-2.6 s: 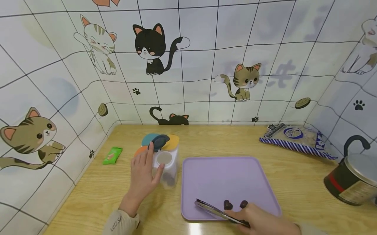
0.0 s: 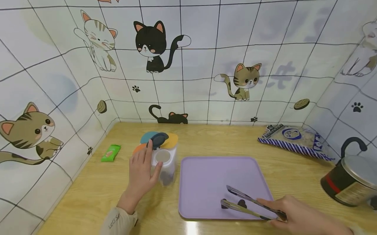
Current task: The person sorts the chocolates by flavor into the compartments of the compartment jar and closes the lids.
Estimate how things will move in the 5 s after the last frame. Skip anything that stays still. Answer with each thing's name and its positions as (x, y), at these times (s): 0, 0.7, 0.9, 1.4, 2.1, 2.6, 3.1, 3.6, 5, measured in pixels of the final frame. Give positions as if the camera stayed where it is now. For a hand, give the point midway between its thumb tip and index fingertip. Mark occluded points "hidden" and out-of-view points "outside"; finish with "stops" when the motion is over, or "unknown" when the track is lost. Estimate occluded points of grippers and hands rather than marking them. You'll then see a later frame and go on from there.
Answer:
metal tongs: (265, 210) (260, 214) (259, 212) (230, 176) (192, 160) (206, 159) (273, 198) (284, 212) (189, 154)
dark heart-shaped chocolate: (225, 204) (225, 198) (224, 195) (198, 165) hidden hidden hidden hidden hidden
right hand: (263, 212) (260, 216) (257, 213) (230, 178) (194, 162) (208, 162) (270, 199) (282, 214) (195, 157)

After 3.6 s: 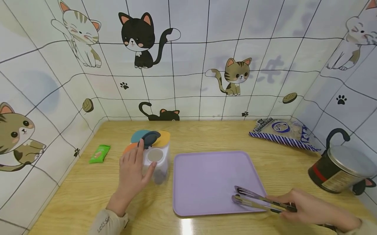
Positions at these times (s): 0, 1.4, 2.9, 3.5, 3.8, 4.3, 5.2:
metal tongs: (277, 206) (181, 157) (274, 184) (300, 195) (300, 195) (324, 196) (324, 196)
dark blue jar lid: (151, 138) (151, 138) (151, 138) (151, 138) (151, 138) (151, 138) (152, 146)
right hand: (274, 206) (188, 155) (261, 179) (293, 189) (293, 194) (234, 151) (162, 145)

